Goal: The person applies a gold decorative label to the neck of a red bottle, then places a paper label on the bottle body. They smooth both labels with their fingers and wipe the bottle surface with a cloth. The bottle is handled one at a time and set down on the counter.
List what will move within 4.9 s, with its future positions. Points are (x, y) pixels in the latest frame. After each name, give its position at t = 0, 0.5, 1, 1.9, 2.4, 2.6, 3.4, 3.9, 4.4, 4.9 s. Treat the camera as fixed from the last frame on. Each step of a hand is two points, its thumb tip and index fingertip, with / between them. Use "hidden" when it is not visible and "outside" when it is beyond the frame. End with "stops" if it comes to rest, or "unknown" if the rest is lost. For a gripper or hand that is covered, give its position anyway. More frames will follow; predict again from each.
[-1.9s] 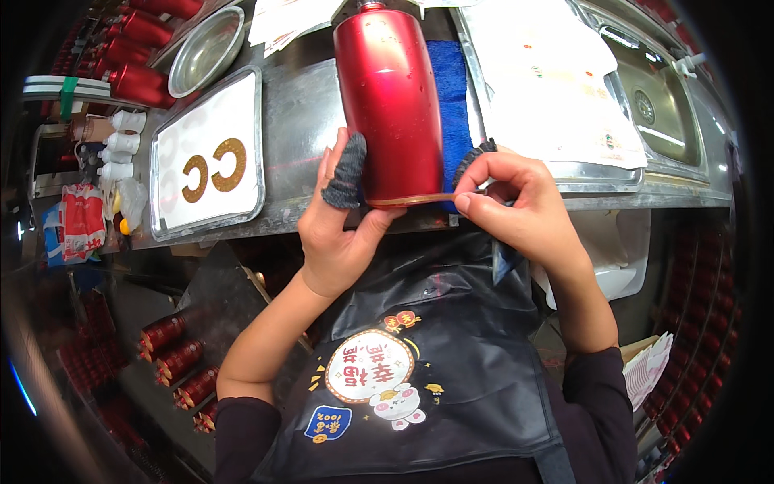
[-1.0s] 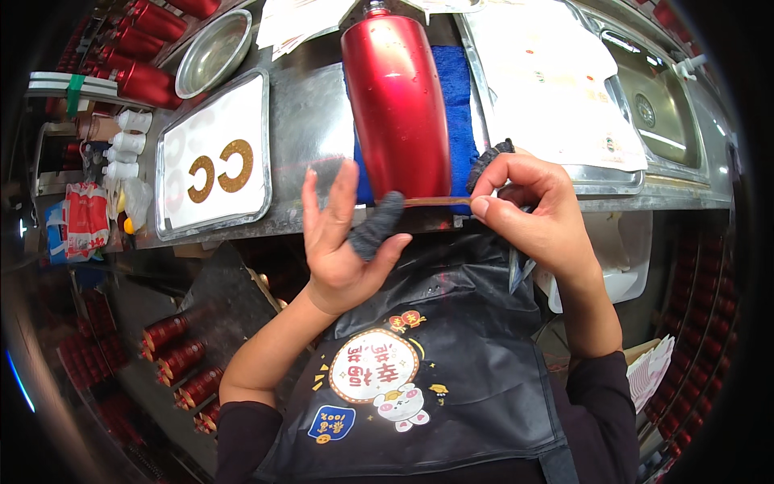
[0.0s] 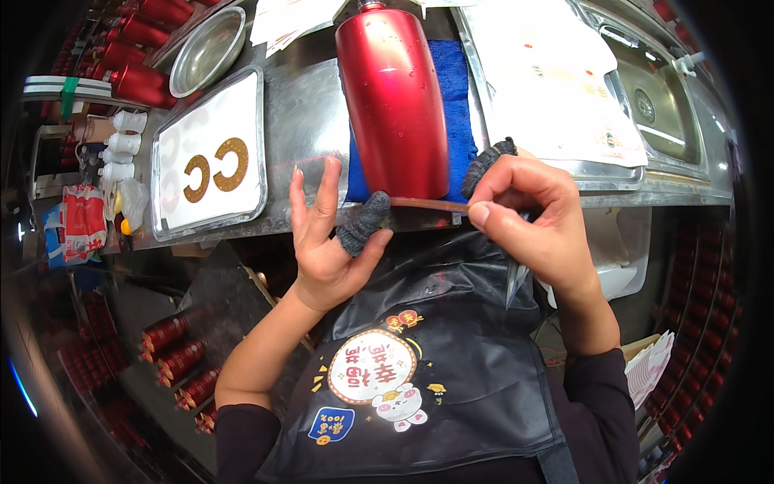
thin gold decal strip: (421, 203) (417, 198) (412, 202) (421, 198) (410, 202) (417, 200) (411, 205) (395, 208) (392, 204) (396, 199)
dark blue squeegee: (518, 276) (515, 254) (493, 269) (505, 253) (487, 260) (484, 261) (470, 265) (458, 267) (445, 268) (451, 257)
left hand: (382, 232)/(381, 200) (403, 219)/(415, 194) (397, 222)/(367, 169) (399, 219)/(409, 188) (392, 224)/(363, 176) (386, 236)/(369, 200) (386, 240)/(381, 205) (367, 239)/(371, 206) (366, 234)/(374, 206) (364, 224)/(378, 195)
right hand: (477, 213)/(485, 213) (476, 192)/(479, 196) (452, 208)/(459, 209) (461, 196)/(470, 199) (448, 200)/(459, 196) (407, 204)/(452, 175) (441, 198)/(450, 182) (412, 202)/(441, 176) (422, 192)/(434, 177) (418, 190)/(431, 177)

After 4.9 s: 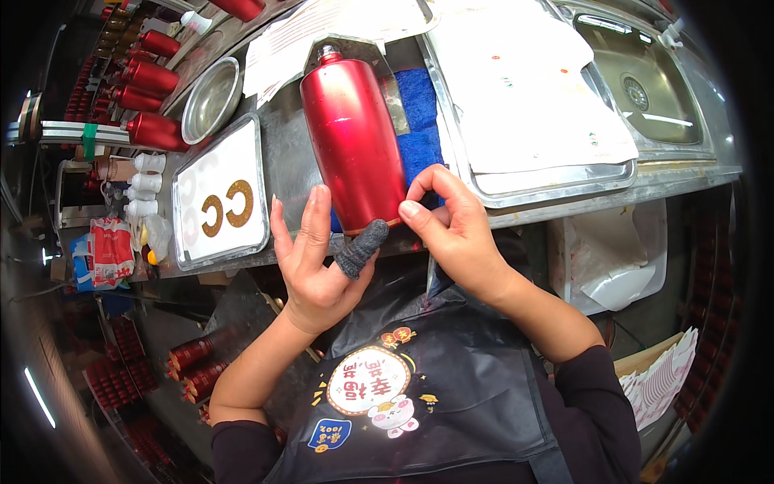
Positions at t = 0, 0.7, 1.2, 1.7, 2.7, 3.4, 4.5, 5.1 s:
red bottle: (354, 142) (354, 142) (354, 142) (354, 142) (354, 142) (354, 142) (354, 142) (384, 156)
thin gold decal strip: (382, 226) (383, 227) (372, 229) (380, 228) (380, 229) (372, 232) hidden (407, 271)
dark blue squeegee: (437, 277) (443, 281) (455, 259) (448, 299) (443, 284) (436, 290) hidden hidden
left hand: (358, 251)/(365, 225) (358, 250)/(367, 223) (364, 250)/(370, 224) (368, 251)/(376, 224) (367, 252)/(376, 225) (365, 254)/(372, 227) (415, 264)/(430, 217) (403, 241)/(354, 188)
right hand: (400, 217)/(413, 203) (400, 217)/(414, 205) (423, 244)/(408, 216) (425, 238)/(417, 220) (408, 215)/(416, 216) (403, 219)/(417, 212) (453, 290)/(453, 268) (447, 286)/(443, 263)

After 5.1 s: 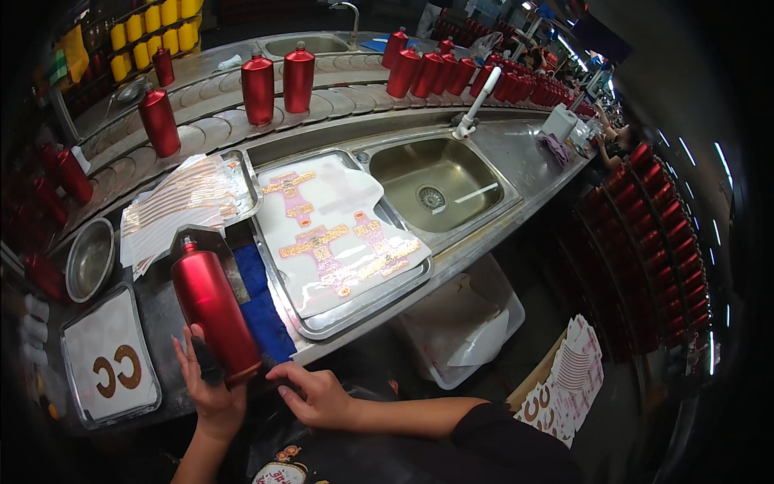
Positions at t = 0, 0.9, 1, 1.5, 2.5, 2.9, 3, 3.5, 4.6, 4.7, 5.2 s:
pink and gold printed label: (293, 197) (293, 197) (293, 197) (293, 197) (293, 197) (293, 194) (294, 193) (346, 192) (194, 314) (197, 322) (208, 315)
dark blue squeegee: hidden hidden hidden (314, 363) (323, 293) (346, 264) (350, 258) (398, 225) (255, 262) (256, 276) (258, 304)
left hand: (242, 366)/(202, 330) (242, 369)/(216, 331) (246, 369)/(216, 331) (256, 370)/(214, 329) (154, 355)/(149, 344) (162, 353)/(158, 343) (162, 352)/(159, 344) (165, 342)/(165, 335) (148, 350)/(174, 311) (180, 357)/(198, 326) (211, 356)/(196, 327)
right hand: (281, 387)/(271, 371) (286, 397)/(266, 388) (289, 394)/(269, 385) (291, 360)/(279, 345) (302, 294)/(295, 279) (326, 229)/(315, 224) (329, 224)/(316, 219) (385, 190)/(389, 188) (204, 267)/(218, 244) (193, 277)/(203, 262) (247, 333)/(217, 284)

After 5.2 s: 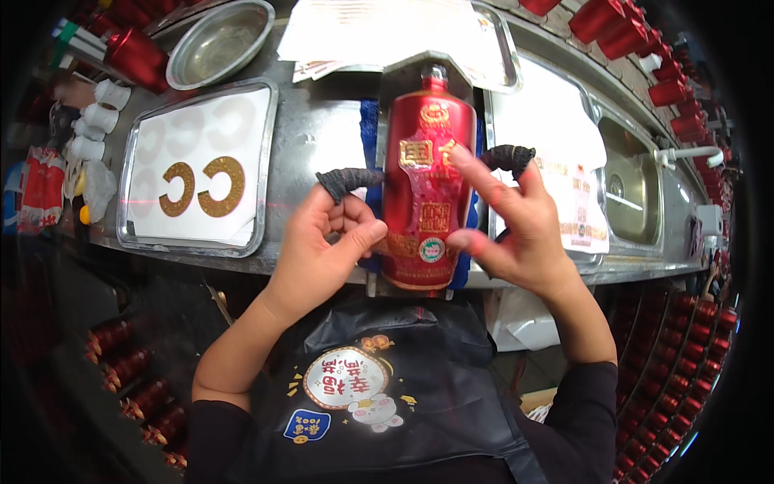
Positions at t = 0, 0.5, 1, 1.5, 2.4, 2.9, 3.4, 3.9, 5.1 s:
dark blue squeegee: (529, 235) (483, 235) hidden hidden hidden hidden (498, 236) (492, 237) hidden
left hand: (378, 230)/(371, 182) (420, 256)/(419, 163) (419, 266)/(424, 174) (413, 280)/(423, 194) (419, 272)/(415, 172) (420, 269)/(413, 168) (399, 254)/(391, 152) (413, 257)/(415, 167) (418, 263)/(428, 182)
right hand: (453, 232)/(454, 154) (434, 252)/(448, 159) (430, 255)/(442, 163) (428, 270)/(444, 169) (440, 254)/(451, 154) (437, 252)/(449, 153) (455, 243)/(463, 154) (447, 255)/(459, 158) (437, 265)/(449, 170)

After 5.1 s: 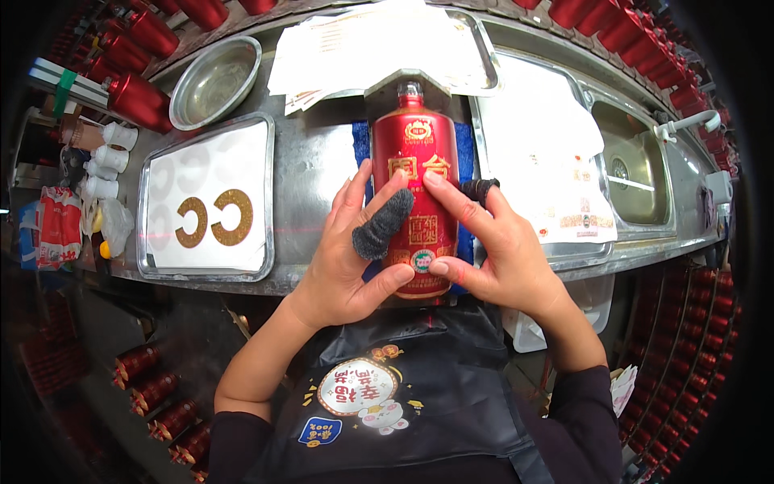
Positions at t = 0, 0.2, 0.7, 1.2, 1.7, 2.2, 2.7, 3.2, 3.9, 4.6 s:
pink and gold printed label: (421, 201) (421, 201) (420, 200) (421, 201) (423, 201) (426, 186) (424, 200) (425, 230) (418, 199) (419, 199)
dark blue squeegee: hidden hidden hidden hidden (478, 258) (400, 209) (493, 153) (399, 148) (445, 245) (456, 283)
left hand: (415, 272)/(414, 195) (414, 275)/(411, 192) (414, 273)/(413, 193) (411, 279)/(395, 185) (419, 301)/(370, 185) (423, 298)/(371, 188) (420, 253)/(407, 186) (337, 215)/(333, 171) (391, 268)/(376, 207) (426, 289)/(397, 189)
right hand: (434, 272)/(435, 181) (437, 272)/(438, 176) (434, 266)/(438, 168) (453, 250)/(462, 160) (479, 273)/(481, 239) (389, 242)/(366, 226) (480, 143)/(498, 122) (404, 190)/(388, 174) (457, 273)/(449, 270) (439, 292)/(456, 276)

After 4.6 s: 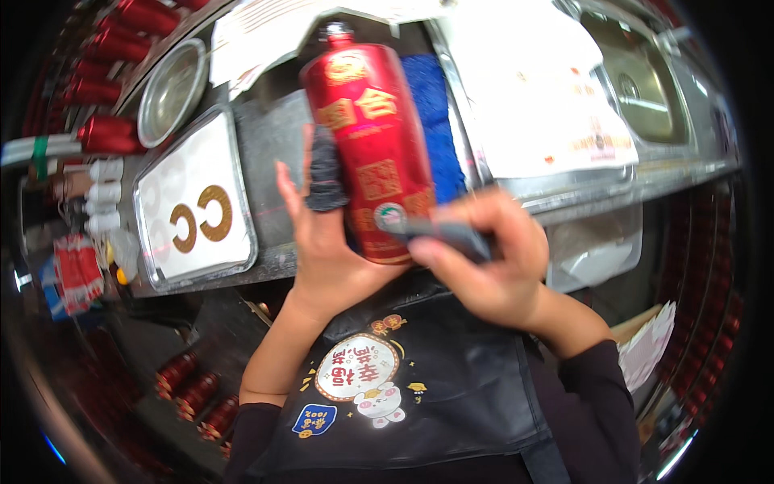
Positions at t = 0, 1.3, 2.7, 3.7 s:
red bottle: (370, 148) (364, 152) (354, 157) (366, 149)
pink and gold printed label: (370, 148) (405, 165) (396, 204) (390, 142)
dark blue squeegee: (445, 236) (459, 196) (418, 248) (372, 32)
left hand: (417, 247)/(350, 142) (405, 239)/(379, 164) (291, 221)/(270, 148) (407, 250)/(322, 153)
right hand: (428, 249)/(443, 228) (439, 195)/(457, 188) (409, 252)/(378, 243) (365, 54)/(387, 35)

